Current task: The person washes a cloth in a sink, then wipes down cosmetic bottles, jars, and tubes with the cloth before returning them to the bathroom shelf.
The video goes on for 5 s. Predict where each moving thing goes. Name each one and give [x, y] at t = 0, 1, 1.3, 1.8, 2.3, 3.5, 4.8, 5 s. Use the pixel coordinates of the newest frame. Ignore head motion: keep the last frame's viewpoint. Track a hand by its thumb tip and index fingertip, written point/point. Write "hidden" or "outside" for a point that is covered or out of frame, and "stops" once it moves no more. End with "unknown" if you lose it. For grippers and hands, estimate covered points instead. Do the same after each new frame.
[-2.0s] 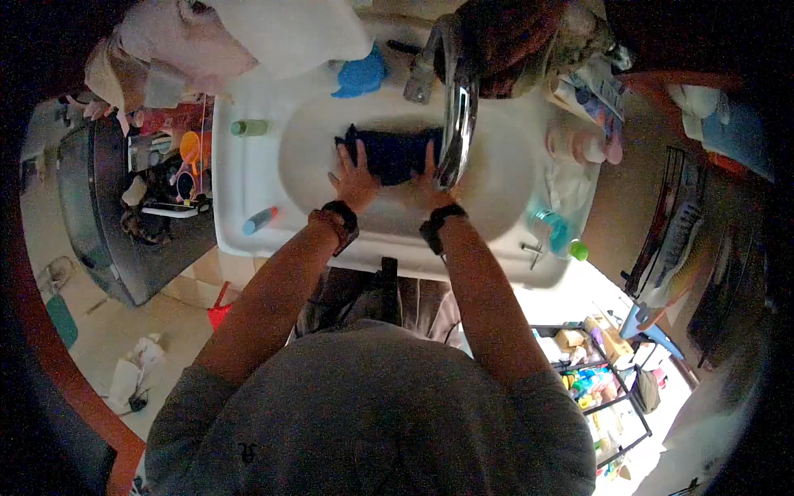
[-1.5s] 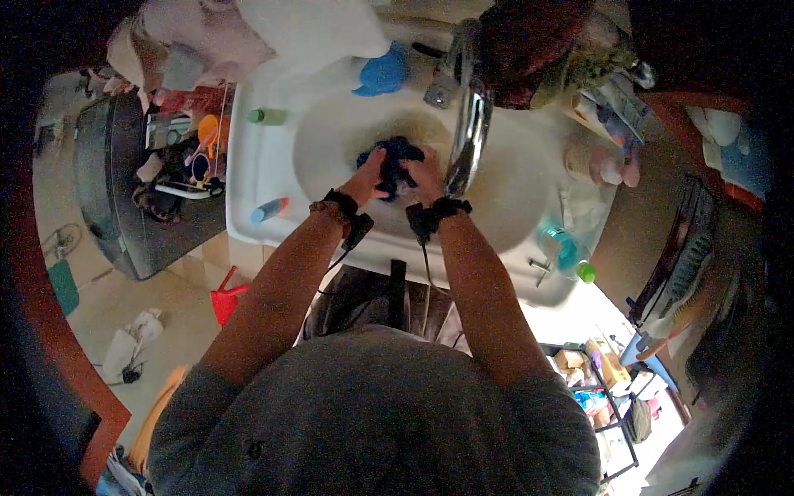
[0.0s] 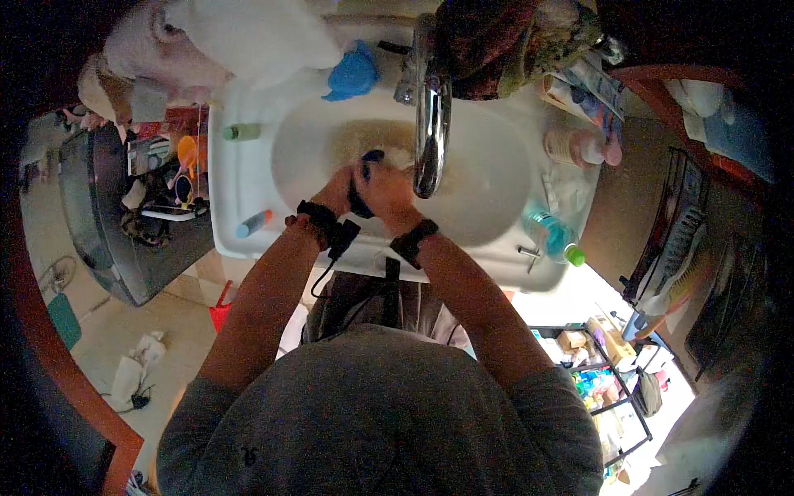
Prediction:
dark blue cloth: [362, 186] [363, 175] [370, 169] [361, 172] [359, 174] [364, 176] [409, 177] [403, 183]
left hand: [376, 188]/[382, 171] [368, 163]/[381, 162] [346, 159]/[360, 163] [338, 172]/[335, 175] [340, 180]/[336, 183] [341, 169]/[350, 168] [390, 147]/[405, 162] [396, 167]/[394, 167]
right hand: [354, 168]/[366, 168] [344, 172]/[360, 169] [393, 160]/[406, 145] [395, 162]/[399, 154] [400, 164]/[399, 157] [385, 175]/[390, 164] [411, 154]/[404, 155] [413, 158]/[405, 160]

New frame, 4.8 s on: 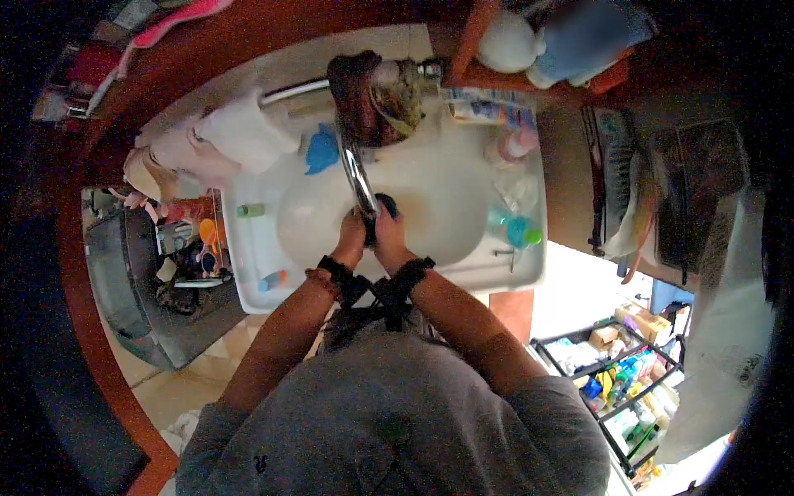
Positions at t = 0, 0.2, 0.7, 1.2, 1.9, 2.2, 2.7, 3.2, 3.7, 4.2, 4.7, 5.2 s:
dark blue cloth: [378, 216] [377, 223] [381, 227] [367, 243] [358, 257] [368, 251] [368, 249] [380, 233] [376, 224] [391, 236] [383, 230] [374, 228]
left hand: [359, 198]/[374, 206] [369, 212]/[369, 213] [367, 229]/[368, 219] [352, 227]/[350, 236] [348, 241]/[344, 254] [361, 233]/[354, 245] [360, 235]/[352, 244] [374, 223]/[369, 228] [368, 230]/[357, 214] [386, 233]/[386, 225] [359, 227]/[351, 231] [357, 223]/[350, 225]
right hand: [372, 198]/[369, 200] [377, 201]/[372, 205] [369, 219]/[371, 221] [392, 228]/[392, 215] [361, 169]/[367, 155] [361, 168]/[370, 155] [378, 208]/[381, 209] [379, 165]/[374, 150] [377, 188]/[376, 179] [389, 216]/[393, 211] [399, 228]/[402, 207] [403, 218]/[396, 199]

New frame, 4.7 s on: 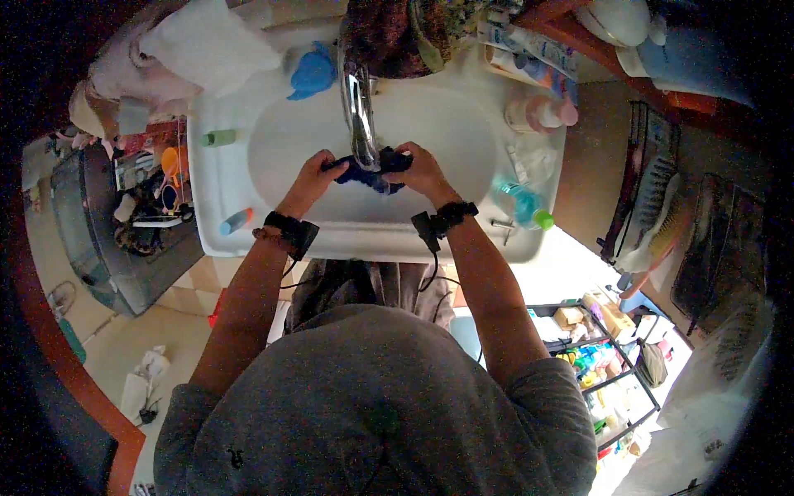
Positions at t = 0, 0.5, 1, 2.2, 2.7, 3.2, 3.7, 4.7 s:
dark blue cloth: [371, 175] [362, 172] [337, 184] [355, 152] [359, 157] [368, 146] [365, 160] [362, 155]
left hand: [343, 168]/[333, 170] [343, 166]/[334, 167] [296, 192]/[290, 185] [314, 157]/[313, 130] [364, 174]/[367, 151] [363, 171]/[367, 163] [362, 154]/[368, 152] [357, 163]/[355, 148]
right hand: [390, 175]/[397, 150] [397, 164]/[392, 141] [381, 192]/[382, 181] [420, 146]/[423, 124] [410, 146]/[413, 130] [395, 164]/[389, 143] [360, 170]/[362, 152] [376, 172]/[377, 151]

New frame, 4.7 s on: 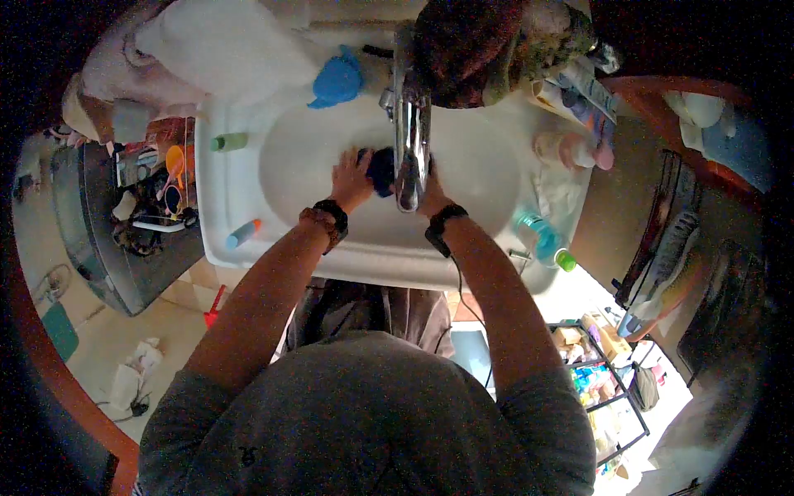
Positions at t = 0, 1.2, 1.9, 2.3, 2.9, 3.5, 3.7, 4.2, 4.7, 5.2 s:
dark blue cloth: [381, 170] [412, 159] [401, 158] [368, 183] [373, 172] [383, 174] [368, 192] [374, 201] [385, 157] [385, 204]
left hand: [374, 178]/[373, 162] [393, 187]/[389, 159] [390, 168]/[394, 161] [369, 162]/[367, 166] [361, 170]/[353, 144] [377, 170]/[384, 171] [367, 156]/[389, 165] [386, 169]/[394, 176] [382, 168]/[380, 155] [378, 178]/[393, 186]
right hand: [395, 190]/[397, 167] [404, 186]/[398, 163] [392, 178]/[399, 151] [394, 164]/[387, 146] [387, 169]/[394, 147] [391, 163]/[386, 151] [368, 188]/[371, 173] [379, 167]/[393, 159] [392, 177]/[400, 150] [399, 193]/[408, 165]

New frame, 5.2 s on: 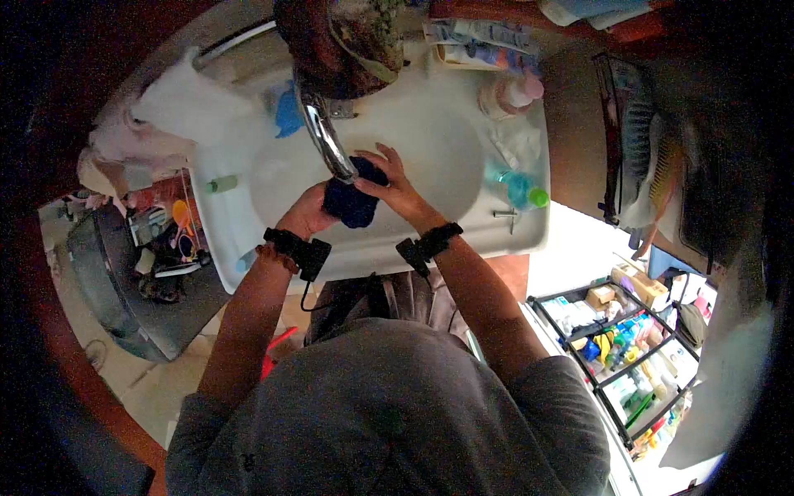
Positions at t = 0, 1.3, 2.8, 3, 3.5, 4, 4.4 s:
dark blue cloth: [354, 196] [368, 230] [387, 208] [395, 206] [433, 243] [511, 264] [558, 366]
left hand: [343, 176]/[358, 180] [342, 266]/[344, 265] [381, 212]/[386, 190] [399, 221]/[393, 185] [419, 224]/[434, 208] [488, 254]/[472, 234] [593, 342]/[609, 315]
right hand: [360, 181]/[362, 157] [369, 234]/[334, 222] [381, 225]/[391, 222] [404, 229]/[411, 203] [465, 271]/[471, 254] [530, 285]/[547, 261] [576, 312]/[582, 301]

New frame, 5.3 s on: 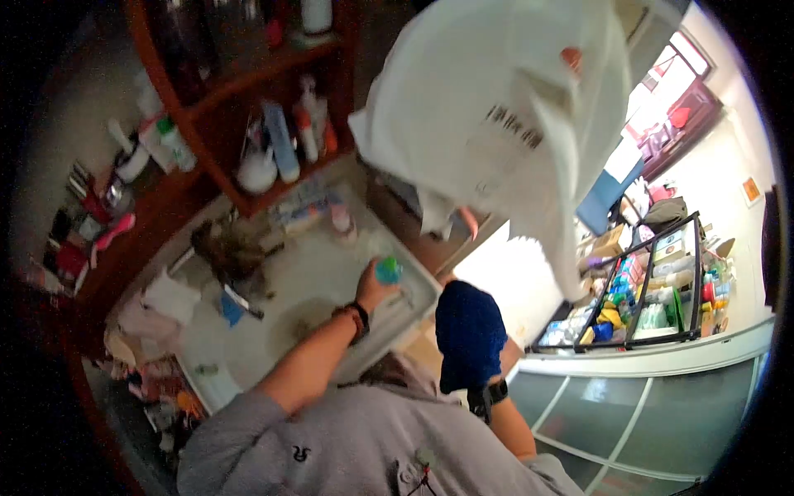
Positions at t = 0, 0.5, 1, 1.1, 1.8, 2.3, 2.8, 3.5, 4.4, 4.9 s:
dark blue cloth: [469, 332] [417, 303] [341, 278] [332, 296] [328, 308] [335, 340] [306, 324] [211, 338] [200, 280] [122, 235]
clear blue bottle with green cap: [388, 272] [386, 303] [299, 285] [279, 273] [289, 262] [280, 303] [209, 291] [139, 125] outside hidden
left hand: [399, 286]/[383, 258] [405, 315]/[389, 275] [325, 296]/[306, 271] [305, 283]/[284, 260] [312, 304]/[271, 246] [292, 325]/[287, 266] [262, 313]/[160, 233] [149, 139]/[143, 76] [151, 210]/[191, 167] unknown
right hand: [451, 309]/[453, 300] [395, 289]/[397, 267] [307, 295]/[296, 249] [297, 307]/[294, 253] [291, 294]/[289, 249] [290, 351]/[263, 294] [252, 343]/[230, 250] [147, 230]/[197, 85] outside unknown

